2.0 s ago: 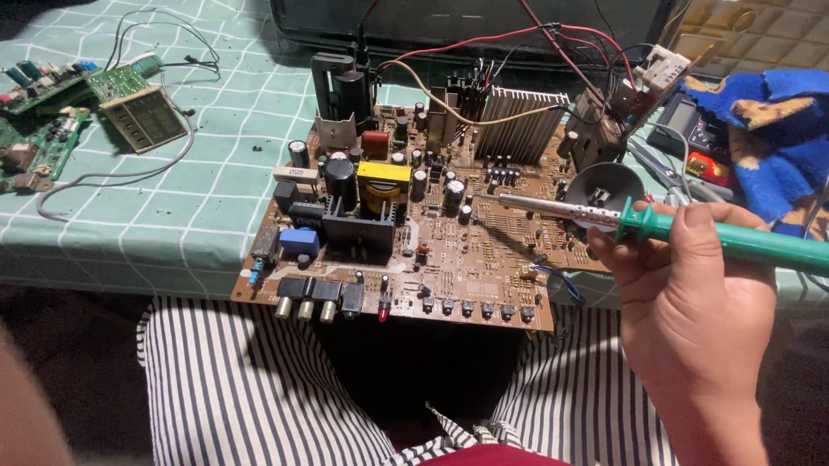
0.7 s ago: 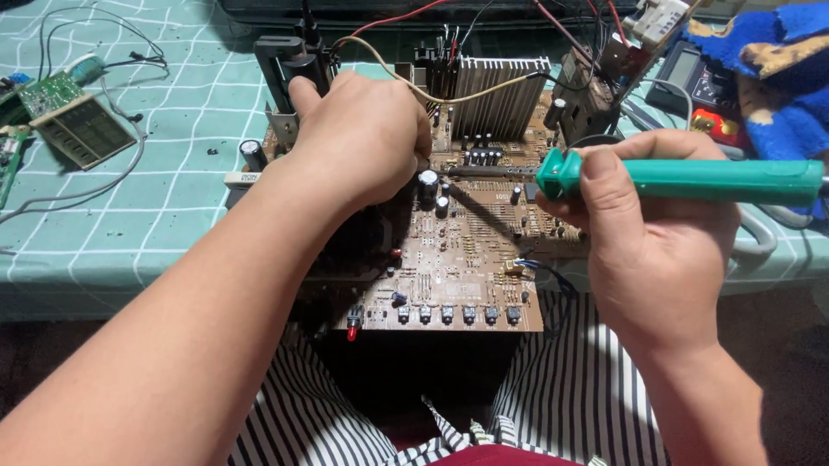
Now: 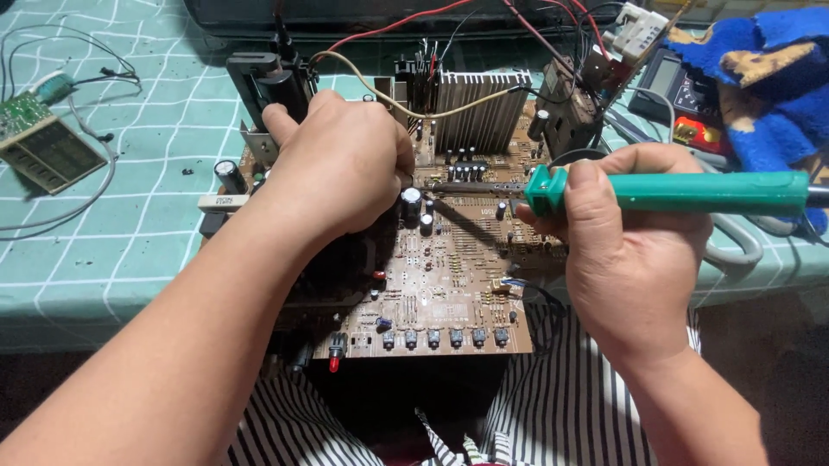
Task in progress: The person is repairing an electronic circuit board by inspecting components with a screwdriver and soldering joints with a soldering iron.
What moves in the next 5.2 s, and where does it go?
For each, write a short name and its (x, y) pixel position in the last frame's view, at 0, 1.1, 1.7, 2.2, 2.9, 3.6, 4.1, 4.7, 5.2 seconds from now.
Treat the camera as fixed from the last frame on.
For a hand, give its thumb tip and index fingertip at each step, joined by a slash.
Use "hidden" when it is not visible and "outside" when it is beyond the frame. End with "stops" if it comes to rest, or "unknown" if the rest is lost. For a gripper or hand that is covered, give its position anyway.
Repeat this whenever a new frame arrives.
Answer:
green-handled soldering iron: (628, 192) (633, 198) (614, 204) (624, 194) (635, 191) (615, 210) (623, 193) (642, 184) (624, 224)
left hand: (387, 185)/(411, 195) (385, 176)/(412, 193) (378, 174)/(409, 193) (380, 176)/(413, 195) (382, 171)/(413, 184) (376, 178)/(409, 197) (380, 156)/(407, 168) (360, 212)/(366, 198) (346, 208)/(375, 201)
right hand: (578, 166)/(609, 169) (595, 164)/(621, 173) (578, 170)/(610, 179) (583, 164)/(612, 176) (595, 158)/(616, 174) (571, 180)/(603, 188) (580, 165)/(607, 176) (609, 154)/(619, 167) (567, 209)/(607, 187)

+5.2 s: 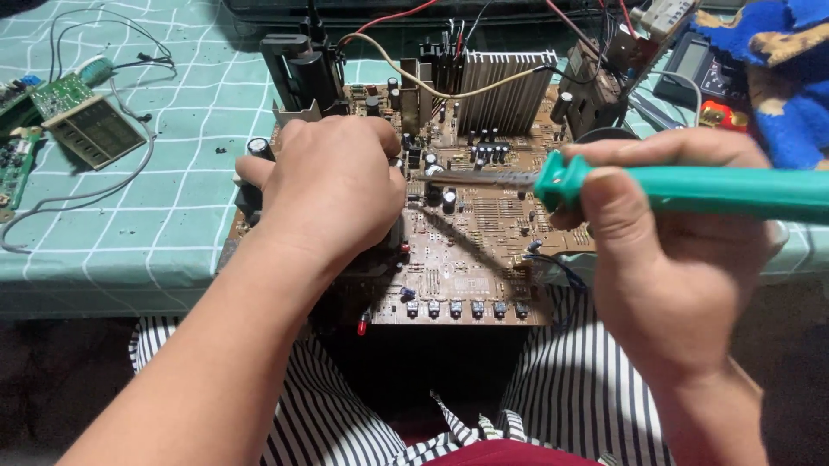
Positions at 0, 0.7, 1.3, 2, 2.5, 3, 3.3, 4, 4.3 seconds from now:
green-handled soldering iron: (654, 188) (594, 195) (589, 208) (614, 221) (608, 227) (610, 230) (608, 233) stops
left hand: (375, 180)/(401, 176) (385, 173)/(394, 177) (368, 172)/(391, 187) (411, 172)/(419, 182) (411, 168)/(409, 177) (421, 165)/(421, 176) (419, 163)/(423, 174) (419, 161)/(425, 169) (427, 165)/(432, 173)
right hand: (597, 172)/(638, 153) (523, 185)/(549, 163) (523, 201)/(551, 177) (544, 214)/(571, 191) (546, 220)/(572, 195) (547, 225)/(572, 198) (547, 227)/(571, 200) stops

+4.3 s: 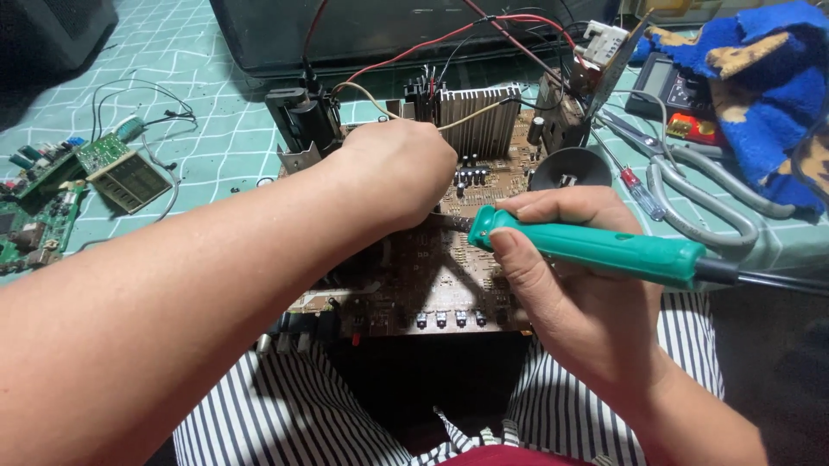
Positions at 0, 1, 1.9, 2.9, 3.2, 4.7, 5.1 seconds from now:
left hand: (413, 187)/(419, 194) (362, 172)/(369, 182) (400, 181)/(392, 195) (385, 183)/(392, 190) (386, 147)/(382, 163) (370, 152)/(392, 151) (348, 110)/(350, 129)

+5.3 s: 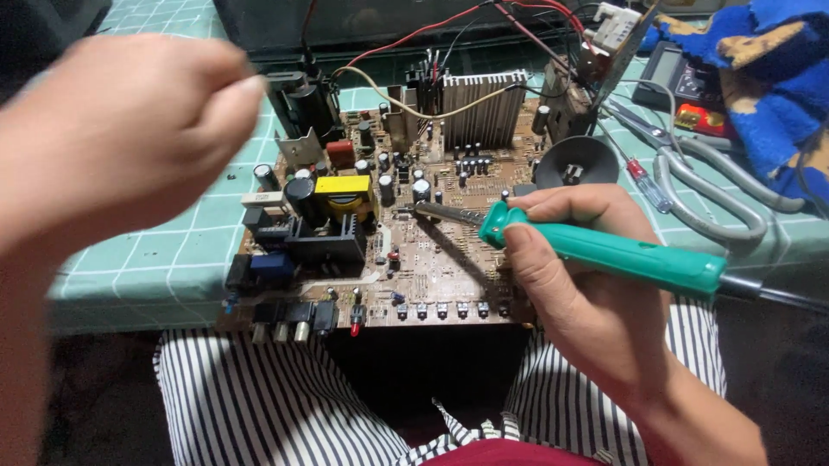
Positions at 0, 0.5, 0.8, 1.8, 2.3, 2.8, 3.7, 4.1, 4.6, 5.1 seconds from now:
green-handled soldering iron: (567, 242) (572, 231) (566, 234) (561, 249) (570, 251) (573, 249) (574, 250) (571, 244) (576, 240) (620, 190)
left hand: (244, 91)/(193, 148) (124, 221)/(105, 238) (339, 173)/(350, 180) (413, 170)/(404, 182) (404, 177)/(405, 180) (403, 176)/(402, 182) (396, 182)/(391, 185) (387, 165)/(382, 174) (322, 138)/(330, 135) (379, 157)/(397, 165)
right hand: (520, 236)/(536, 214) (521, 222)/(537, 201) (517, 227)/(533, 204) (516, 242)/(530, 221) (524, 244)/(541, 225) (527, 243)/(540, 222) (529, 244)/(542, 224) (526, 239)/(540, 216) (531, 233)/(547, 213) (582, 162)/(605, 161)

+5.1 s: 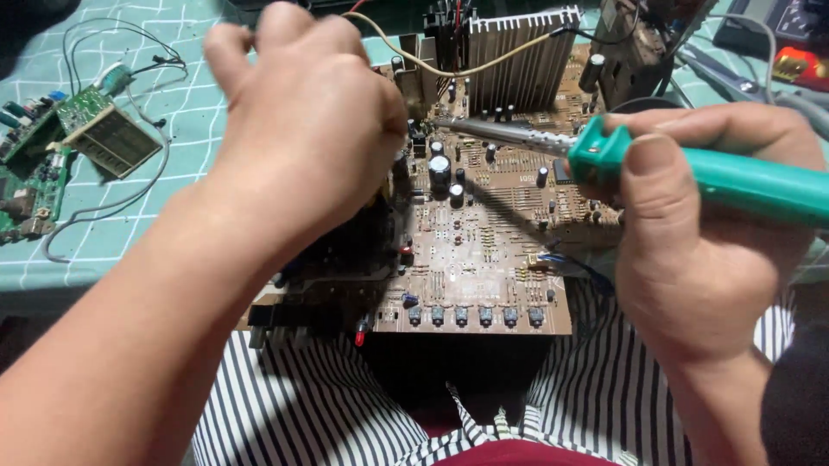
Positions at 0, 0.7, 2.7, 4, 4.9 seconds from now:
green-handled soldering iron: (700, 175) (655, 199) (647, 186) (629, 221) (625, 215)
left hand: (379, 125)/(402, 135) (398, 155)/(396, 162) (114, 188)/(123, 154) (431, 149)/(410, 169) (314, 82)/(315, 64)
right hand: (646, 135)/(679, 131) (591, 169)/(625, 153) (590, 157)/(619, 147) (576, 205)/(601, 184) (575, 201)/(603, 181)

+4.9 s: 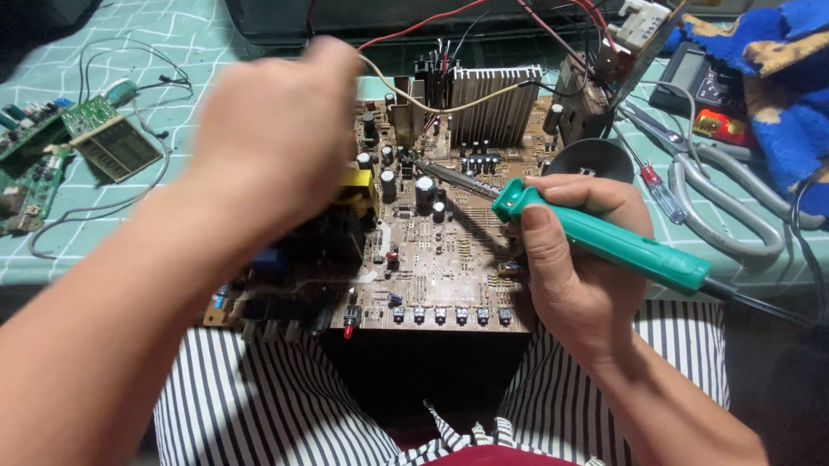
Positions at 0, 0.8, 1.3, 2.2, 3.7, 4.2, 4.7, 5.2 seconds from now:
green-handled soldering iron: (574, 224) (635, 156) (491, 100) (458, 98) (463, 93) stops
left hand: (320, 106)/(322, 92) (310, 163)/(327, 165) (362, 175)/(386, 178) (356, 178)/(380, 192) (355, 179)/(381, 190) (356, 179)/(382, 188) (358, 179)/(379, 190) (365, 179)/(371, 193)
right hand: (535, 212)/(557, 197) (580, 122)/(603, 126) (515, 35)/(519, 109) (460, 25)/(494, 87) (474, 25)/(506, 98) unknown

